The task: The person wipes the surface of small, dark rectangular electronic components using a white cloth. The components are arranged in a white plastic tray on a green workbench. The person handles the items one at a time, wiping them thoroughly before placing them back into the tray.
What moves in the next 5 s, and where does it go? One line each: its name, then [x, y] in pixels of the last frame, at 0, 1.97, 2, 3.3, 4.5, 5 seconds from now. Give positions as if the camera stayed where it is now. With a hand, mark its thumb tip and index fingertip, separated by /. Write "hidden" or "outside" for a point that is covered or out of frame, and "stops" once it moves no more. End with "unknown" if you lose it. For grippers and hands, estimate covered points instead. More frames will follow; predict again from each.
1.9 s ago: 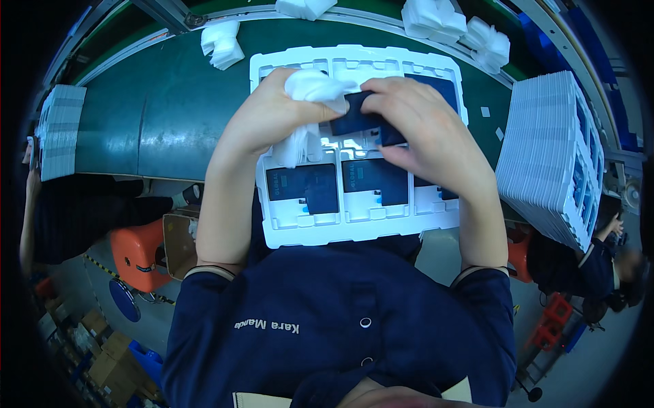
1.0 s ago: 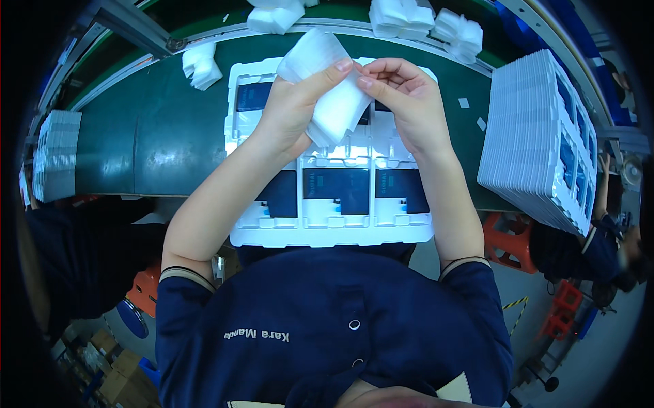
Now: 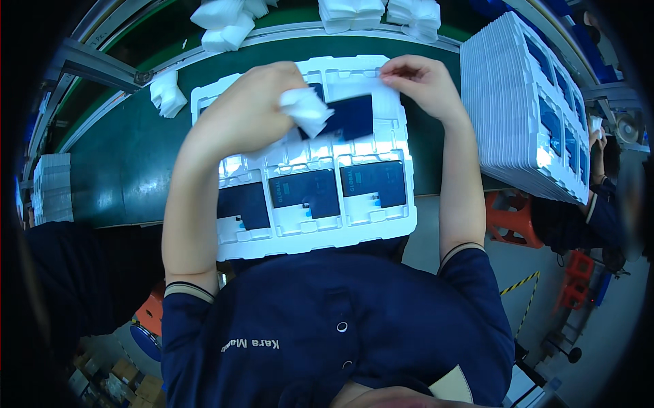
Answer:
bundle of white foam sheets: [304, 112] [239, 82] [237, 84] [288, 121] [194, 185] [187, 177]
dark L-shaped battery: [345, 118] [359, 81] stops
white plastic tray: [555, 102] [555, 102] [555, 102] [560, 108] [568, 96] [517, 89]
left hand: [289, 119]/[299, 107] [253, 38]/[252, 32] [249, 39]/[249, 32] [305, 136]/[315, 115] [222, 188]/[226, 142] [196, 161]/[207, 129]
right hand: [387, 78]/[382, 69] [576, 213]/[584, 195] [578, 216]/[581, 197] [584, 215]/[578, 202] [603, 174]/[596, 154] [551, 210]/[550, 166]

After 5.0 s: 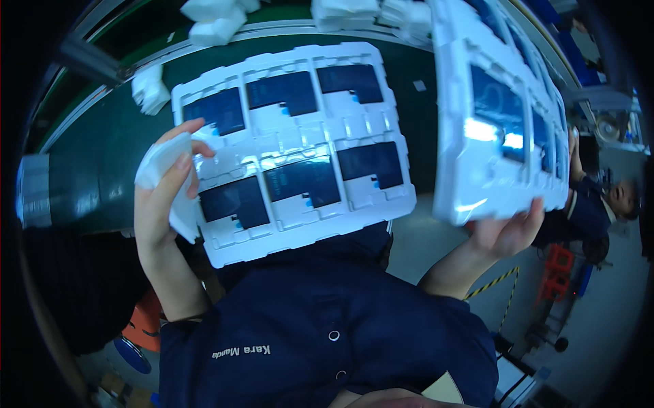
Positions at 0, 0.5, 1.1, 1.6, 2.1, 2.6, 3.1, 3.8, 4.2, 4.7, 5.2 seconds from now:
bundle of white foam sheets: [172, 178] [168, 188] [186, 188] [185, 223] [163, 221] [207, 207] [196, 264] [235, 264] [269, 257] [133, 296] [221, 216]
white plastic tray: [506, 92] [285, 132] [281, 141] [287, 139] stops
dark L-shaped battery: [498, 110] [240, 191] [237, 202] [236, 211] [236, 211] [241, 215] [234, 258] [275, 144] [272, 137] [222, 206] [214, 204]
dark L-shaped battery: [541, 140] [312, 159] [301, 181] [267, 189] stops
dark L-shaped battery: [559, 155] [381, 135] [369, 164] stops
dark L-shaped battery: [485, 15] [203, 107] [210, 112] stops
dark L-shaped battery: [522, 46] [264, 79] [275, 92] [279, 89] stops
dark L-shaped battery: [547, 82] [333, 59] [345, 79] stops
white foam sheet: hidden hidden hidden hidden [212, 178] [234, 142] [229, 205] [227, 208] [232, 205] hidden hidden
left hand: [182, 160]/[192, 127] [184, 173]/[176, 143] [201, 178]/[180, 143] [179, 199]/[188, 194] [173, 201]/[179, 181] [201, 219]/[203, 198] [187, 272]/[200, 247] [217, 262]/[226, 223] [247, 263]/[245, 218] [153, 295]/[148, 257] [223, 191]/[236, 180]
right hand: [538, 204]/[536, 163] [329, 236]/[316, 215] [378, 195]/[381, 153] [244, 221]/[238, 180] [248, 183]/[247, 171] [266, 135]/[262, 119] [252, 181]/[239, 172] [291, 175]/[270, 136] [281, 171]/[269, 127] [247, 234]/[228, 213] [267, 201]/[268, 189]

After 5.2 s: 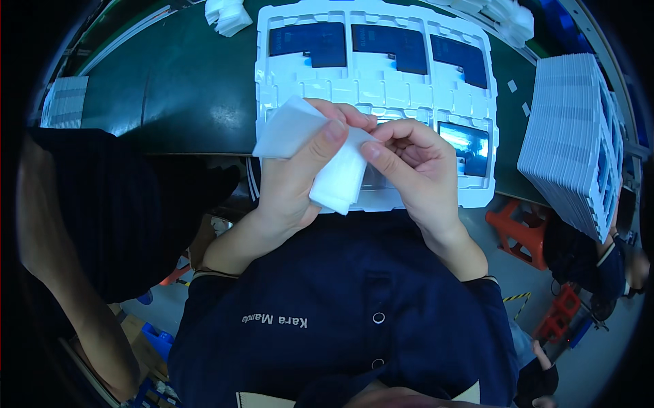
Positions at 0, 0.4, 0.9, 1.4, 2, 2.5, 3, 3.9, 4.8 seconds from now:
bundle of white foam sheets: [315, 153] [331, 148] [371, 140] [369, 138] [333, 211] [323, 146] [361, 149] [447, 145] [419, 207]
dark L-shaped battery: [384, 124] [384, 124] [384, 124] [384, 124] [394, 214] [396, 162] [398, 142] stops
dark L-shaped battery: [465, 146] [465, 146] [465, 146] [465, 146] [465, 146] [465, 146] [465, 146] [465, 146] [461, 212]
white foam sheet: hidden [370, 156] [442, 104] [432, 104] [396, 145] [387, 127] hidden hidden hidden
white foam sheet: hidden hidden hidden hidden hidden hidden hidden [514, 122] [455, 149]
left hand: [328, 124]/[343, 117] [345, 119]/[353, 107] [343, 145]/[358, 118] [345, 145]/[355, 121] [326, 219]/[344, 195] [350, 149]/[352, 133] [366, 105]/[379, 103] [425, 144]/[431, 122] [402, 202]/[418, 192]
right hand: [366, 151]/[367, 139] [382, 151]/[383, 141] [464, 114]/[469, 98] [456, 108]/[457, 98] [420, 140]/[415, 105] [409, 191]/[406, 154] [402, 187]/[408, 142] [532, 144]/[534, 129] [479, 145]/[492, 117]

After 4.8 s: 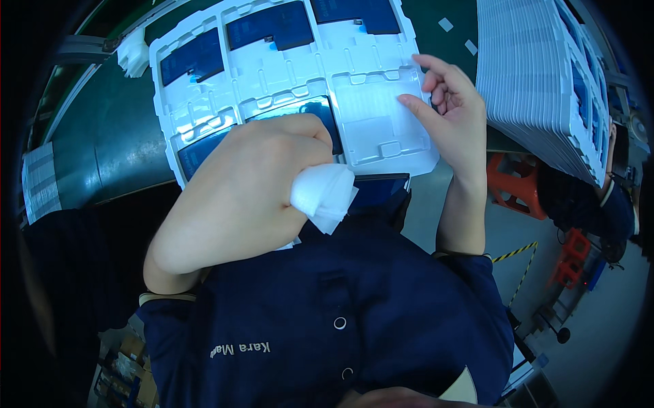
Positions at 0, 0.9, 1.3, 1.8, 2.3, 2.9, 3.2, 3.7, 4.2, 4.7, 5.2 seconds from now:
bundle of white foam sheets: [323, 196] [167, 134] [173, 117] [175, 80] [150, 90] [144, 132] [144, 136] [141, 125] [128, 93] [110, 108] [153, 71]
dark L-shaped battery: [376, 191] [385, 106] stops
dark L-shaped battery: [194, 57] [194, 57] [194, 57] [194, 57] [183, 75] [190, 134] [194, 140] [199, 123] [185, 48] [195, 60] [201, 60]
white foam sheet: hidden hidden hidden [173, 12] [197, 36] [204, 57] [205, 58] [203, 59] [203, 59] hidden hidden
left hand: [300, 195]/[317, 178] [193, 100]/[212, 86] [157, 90]/[187, 67] [178, 80]/[172, 61] [156, 105]/[153, 86] [158, 159]/[154, 128] [160, 162]/[157, 130] [164, 143]/[161, 110] [133, 71]/[138, 62] [91, 93]/[111, 72] [142, 40]/[164, 24]
right hand: [411, 100]/[417, 63] [397, 135]/[374, 103] [228, 126]/[225, 88] outside [224, 19]/[228, 8] [227, 43]/[216, 25] [228, 42]/[215, 22] [222, 37]/[204, 13] [209, 72]/[177, 45] [210, 82]/[193, 56] [185, 48]/[195, 32]

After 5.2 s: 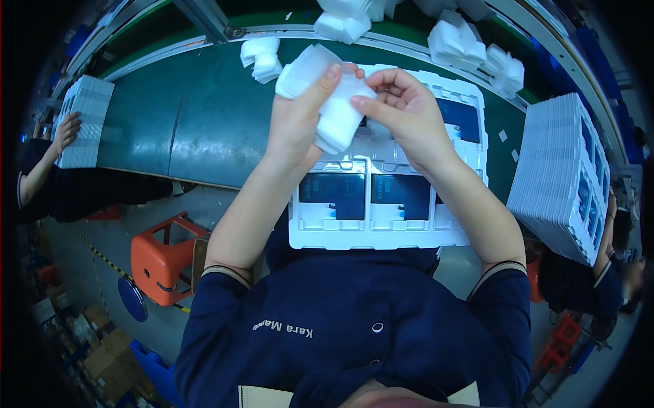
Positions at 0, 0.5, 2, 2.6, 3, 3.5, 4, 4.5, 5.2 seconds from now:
bundle of white foam sheets: [323, 97] [347, 76] [340, 87] [332, 76] [332, 77] [410, 79] [443, 121] [436, 108] [417, 105]
dark L-shaped battery: [340, 96] [361, 91] stops
dark L-shaped battery: [397, 108] [397, 108] [400, 113] [414, 95] [402, 106] stops
dark L-shaped battery: [461, 117] [461, 117] [461, 117] [461, 117] [461, 117] [461, 117] [461, 117] [484, 123] [483, 135]
white foam sheet: hidden [419, 63] [400, 92] [400, 92] hidden hidden hidden hidden hidden
white foam sheet: hidden hidden hidden hidden hidden hidden [489, 86] [478, 95] [463, 109]
left hand: [332, 66]/[344, 62] [374, 72]/[377, 56] [377, 96]/[371, 87] [361, 56]/[350, 53] [356, 58]/[352, 58] [431, 56]/[429, 57] [440, 127]/[433, 105] [436, 122]/[429, 103] [439, 138]/[428, 118]
right hand: [360, 97]/[363, 87] [446, 75]/[445, 71] [424, 129]/[420, 102] [425, 97]/[418, 86] [419, 105]/[416, 92] [439, 88]/[438, 70] [505, 88]/[500, 78] [492, 97]/[490, 87] [480, 112]/[486, 90]

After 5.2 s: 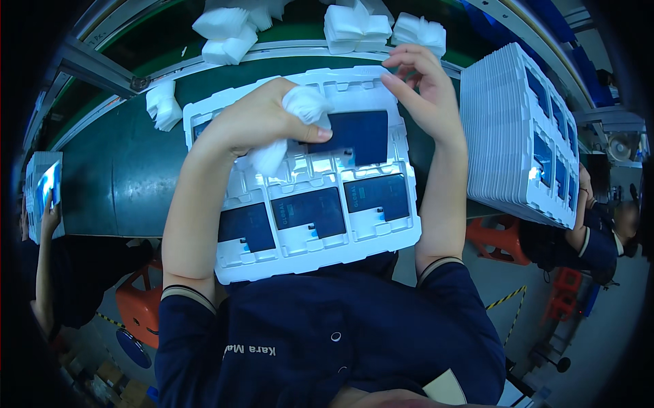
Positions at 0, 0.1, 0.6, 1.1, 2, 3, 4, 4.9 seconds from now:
bundle of white foam sheets: [298, 114] [299, 111] [364, 148] [356, 149] [337, 185] [174, 223] stops
dark L-shaped battery: [355, 135] [353, 119] [414, 82] [378, 97] [359, 106] stops
white foam sheet: [363, 98] [363, 98] [360, 106] [366, 120] hidden hidden hidden hidden
left hand: [329, 144]/[319, 122] [339, 133]/[325, 112] [344, 152]/[350, 121] [339, 155]/[342, 142] [329, 196]/[339, 177] [155, 198]/[164, 197] stops
right hand: [384, 95]/[386, 68] [376, 132]/[374, 88] [414, 97]/[419, 68] [384, 111]/[382, 82] [392, 133]/[378, 91] [559, 226]/[568, 222] [519, 171]/[543, 174] [542, 169]/[556, 178]

